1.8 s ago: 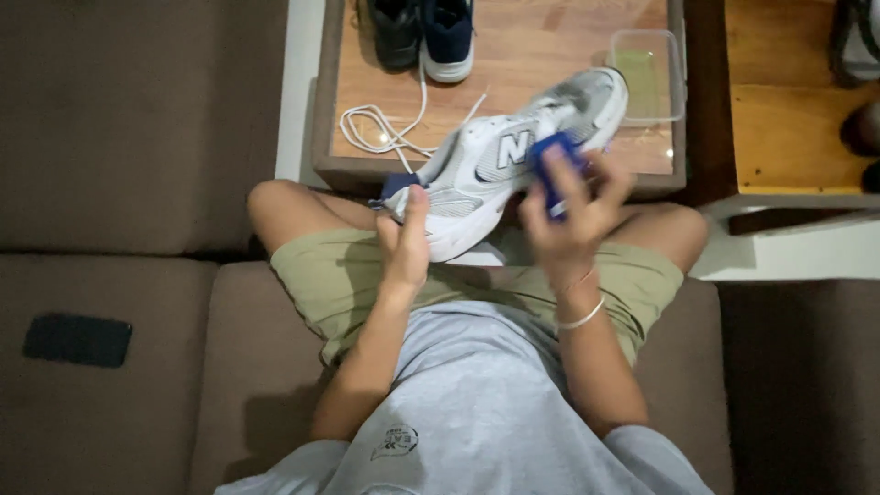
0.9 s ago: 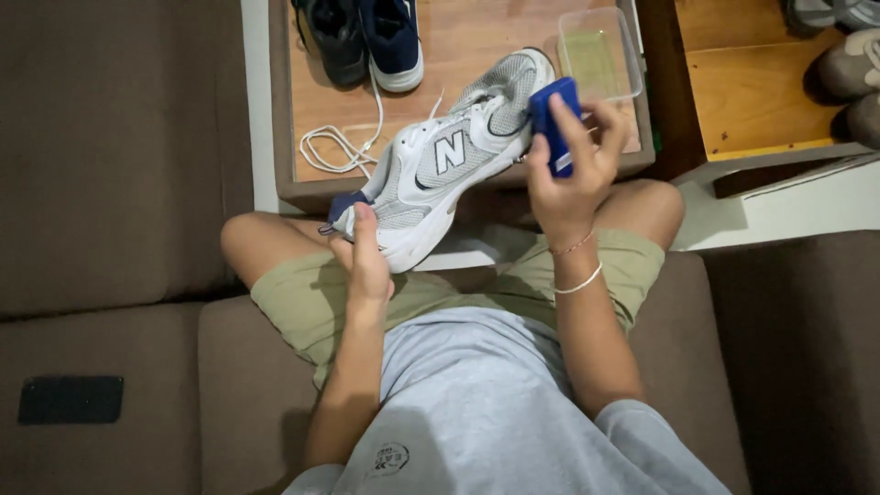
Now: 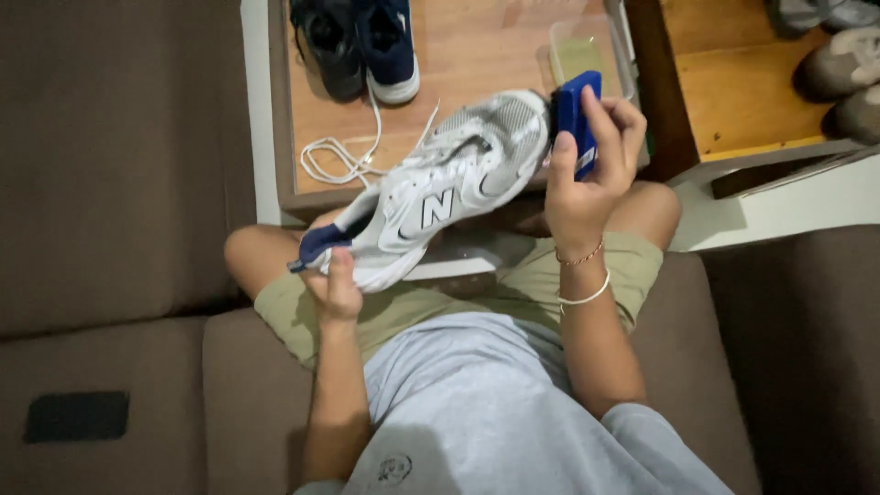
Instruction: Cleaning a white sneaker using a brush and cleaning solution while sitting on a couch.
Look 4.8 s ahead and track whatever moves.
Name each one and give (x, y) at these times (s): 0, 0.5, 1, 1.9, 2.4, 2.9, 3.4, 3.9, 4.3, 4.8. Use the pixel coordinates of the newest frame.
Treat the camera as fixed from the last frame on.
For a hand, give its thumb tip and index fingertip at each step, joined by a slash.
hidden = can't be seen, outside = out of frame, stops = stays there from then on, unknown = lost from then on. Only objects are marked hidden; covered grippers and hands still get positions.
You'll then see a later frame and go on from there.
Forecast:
white New Balance sneaker: (433, 193) (422, 198) (426, 196) (379, 167) (442, 146) (449, 158) (448, 170) (457, 171) (462, 168) (469, 177)
blue scrub brush: (577, 121) (562, 139) (565, 156) (600, 24) (492, 147) (491, 168) (491, 182) (500, 190) (514, 178) (584, 137)
left hand: (345, 240)/(348, 218) (340, 253)/(346, 226) (345, 243)/(346, 224) (279, 219)/(320, 181) (364, 190)/(377, 184) (374, 209)/(377, 187) (379, 215)/(380, 194) (381, 217)/(387, 193) (381, 218)/(385, 194) (390, 217)/(396, 195)
right hand: (565, 132)/(590, 91) (552, 152)/(573, 111) (552, 174)/(572, 134) (589, 34)/(605, 13) (477, 162)/(480, 129) (479, 179)/(472, 149) (477, 193)/(478, 160) (484, 198)/(489, 169) (499, 190)/(500, 160) (562, 142)/(581, 106)

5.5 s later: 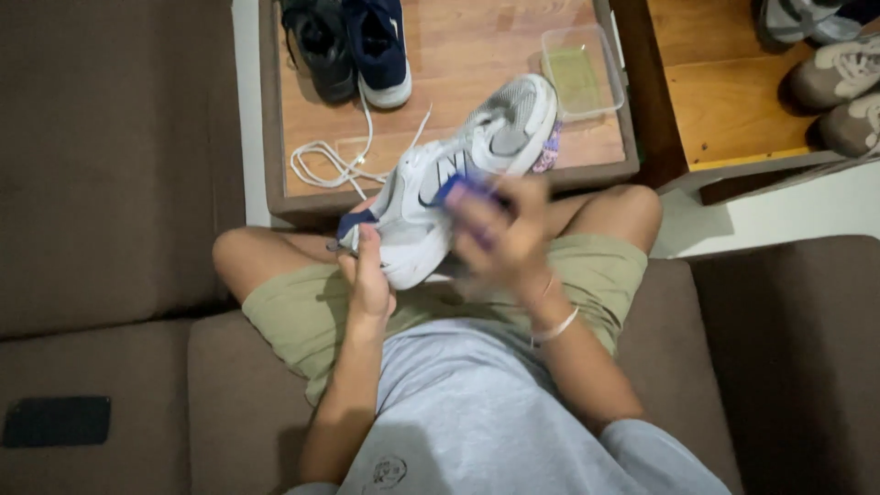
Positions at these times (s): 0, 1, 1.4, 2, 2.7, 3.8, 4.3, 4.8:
white New Balance sneaker: (447, 176) (452, 167) (446, 179) (421, 169) (418, 125) (403, 132) (412, 147) (393, 151)
blue scrub brush: (474, 206) (514, 169) (520, 157) (605, 82) (593, 51) (498, 96) stops
left hand: (376, 195)/(371, 200) (374, 219)/(372, 194) (366, 229)/(369, 203) (347, 219)/(345, 191) (375, 165)/(365, 149) (366, 179)/(351, 160) (381, 184)/(369, 165) (366, 177)/(351, 161)
right hand: (452, 222)/(480, 182) (487, 185)/(499, 151) (493, 172)/(492, 143) (587, 84)/(600, 54) (582, 51)/(592, 23) (539, 156)/(536, 174) unknown

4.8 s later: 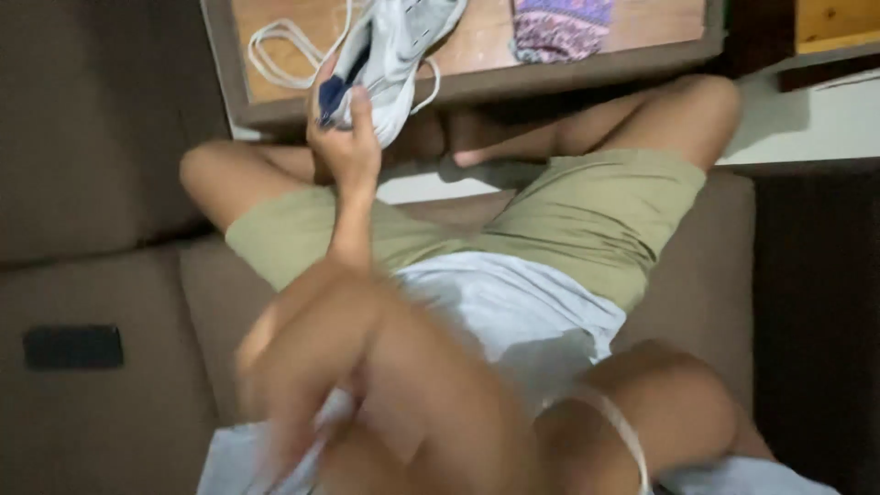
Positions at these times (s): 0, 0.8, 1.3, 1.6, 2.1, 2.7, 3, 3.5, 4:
white New Balance sneaker: (389, 48) (408, 23) (409, 20) (408, 22) (402, 30) (403, 58) (426, 55) (419, 60) (416, 82)
blue scrub brush: outside outside outside outside outside (519, 11) (474, 90) (487, 92) (474, 115)
left hand: (353, 87)/(334, 63) (356, 91)/(339, 62) (356, 89)/(337, 64) (356, 90)/(335, 62) (332, 88)/(329, 65) (323, 149)/(313, 101) (341, 153)/(334, 110) (320, 149)/(323, 111) (326, 143)/(323, 118)

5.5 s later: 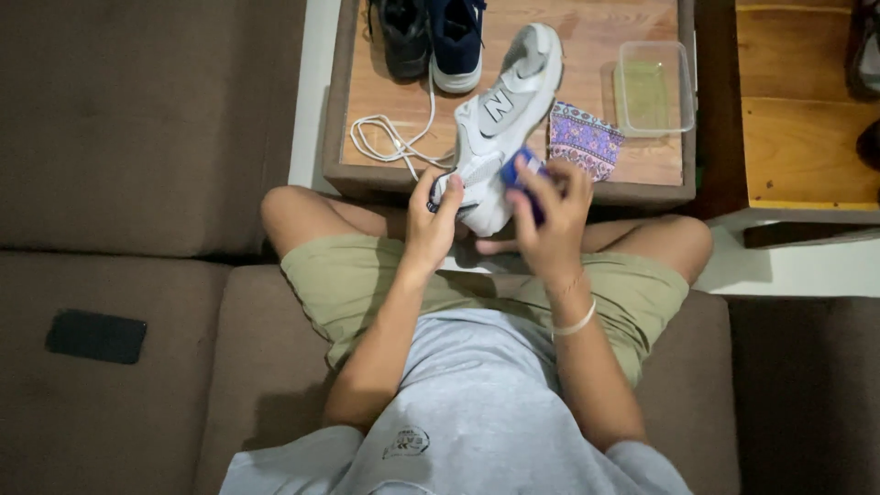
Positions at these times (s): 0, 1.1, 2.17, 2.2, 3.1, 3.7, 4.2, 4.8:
white New Balance sneaker: (500, 124) (531, 113) (535, 113) (533, 113) (486, 123) (498, 157) (497, 128) (495, 126)
blue scrub brush: (525, 182) (587, 159) (592, 86) (588, 87) (574, 170) (642, 146) (510, 132) (490, 162)
left hand: (457, 174)/(458, 182) (529, 177)/(521, 124) (547, 88)/(509, 64) (544, 90)/(509, 66) (447, 114)/(392, 91) (467, 201)/(423, 137) (459, 156)/(435, 152) (431, 177)/(424, 162)
right hand: (511, 190)/(517, 160) (579, 155)/(600, 125) (576, 91)/(602, 45) (572, 89)/(597, 42) (608, 151)/(576, 144) (682, 144)/(684, 113) (491, 155)/(497, 119) (464, 173)/(471, 144)

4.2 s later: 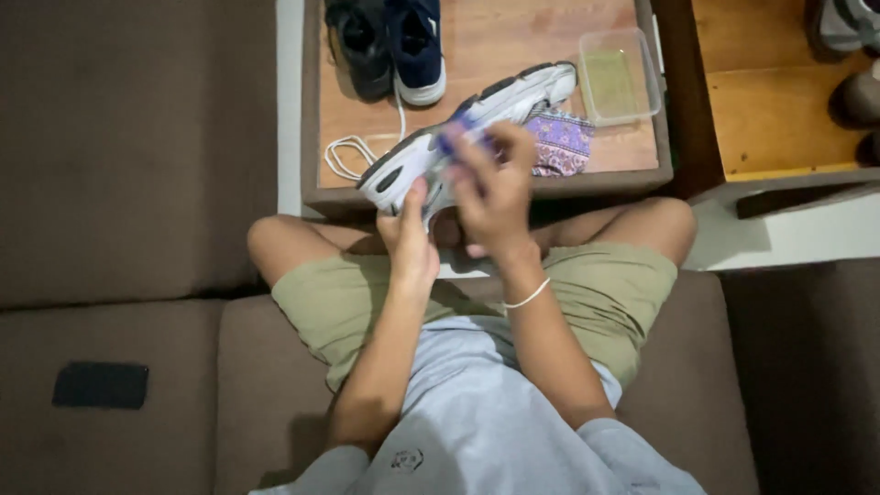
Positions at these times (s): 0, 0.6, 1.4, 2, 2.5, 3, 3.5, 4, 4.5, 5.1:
white New Balance sneaker: (461, 138) (459, 136) (451, 147) (443, 147) (437, 168) (438, 171) (456, 158) (464, 166) (427, 143) (449, 140)
blue scrub brush: (467, 142) (450, 174) (499, 122) (430, 171) (504, 138) (530, 130) (518, 154) (505, 161) (640, 48) (611, 53)
left hand: (426, 169)/(405, 167) (402, 192)/(395, 178) (405, 181)/(392, 177) (417, 184)/(390, 171) (412, 182)/(378, 179) (417, 189)/(376, 177) (395, 188)/(385, 195) (423, 179)/(402, 181) (375, 181)/(372, 185) (397, 169)/(395, 165)
right hand: (454, 166)/(452, 132) (427, 188)/(428, 160) (489, 147)/(485, 113) (421, 186)/(406, 168) (499, 144)/(471, 129) (517, 146)/(526, 111) (495, 167)/(524, 131) (483, 170)/(502, 140) (631, 51)/(656, 16) (603, 67)/(613, 38)

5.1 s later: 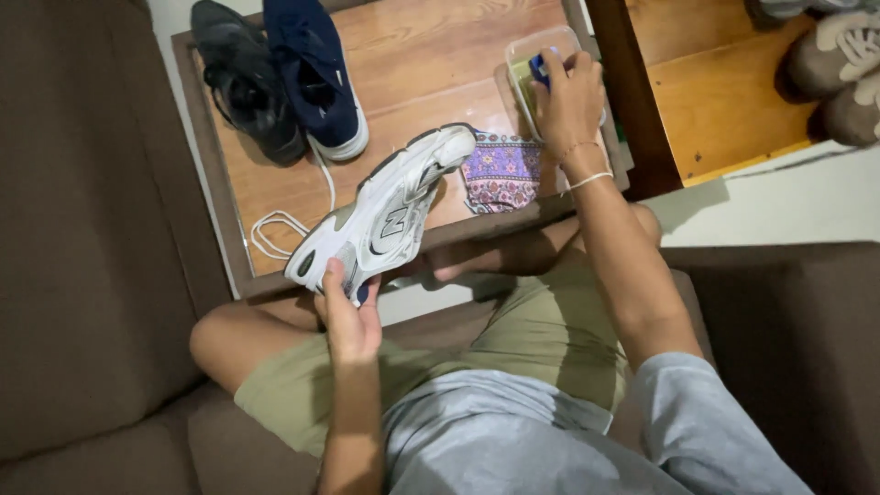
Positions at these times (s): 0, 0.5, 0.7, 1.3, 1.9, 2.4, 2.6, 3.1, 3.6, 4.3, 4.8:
white New Balance sneaker: (385, 209) (383, 205) (381, 243) (396, 246) (374, 282) (396, 263) (398, 246) (398, 243) (401, 211) (398, 210) (365, 204)
blue scrub brush: (543, 69) (381, 239) (464, 180) (389, 332) (489, 246) (549, 228) (425, 297) (487, 229) (439, 218) (434, 207) (562, 108)
left hand: (333, 262)/(330, 247) (345, 265)/(342, 262) (345, 280)/(326, 274) (367, 297)/(326, 278) (338, 315)/(300, 287) (313, 333)/(331, 294) (322, 316)/(356, 293) (323, 295)/(359, 291) (351, 241)/(386, 254) (402, 277)/(342, 247) (351, 257)/(299, 244)
right hand: (538, 84)/(542, 53) (368, 260)/(359, 236) (438, 192)/(447, 159) (380, 353)/(353, 343) (479, 264)/(456, 237) (537, 230)/(558, 196) (401, 322)/(392, 300) (471, 239)/(488, 209) (431, 222)/(430, 194) (426, 211)/(425, 184) (551, 111)/(569, 77)

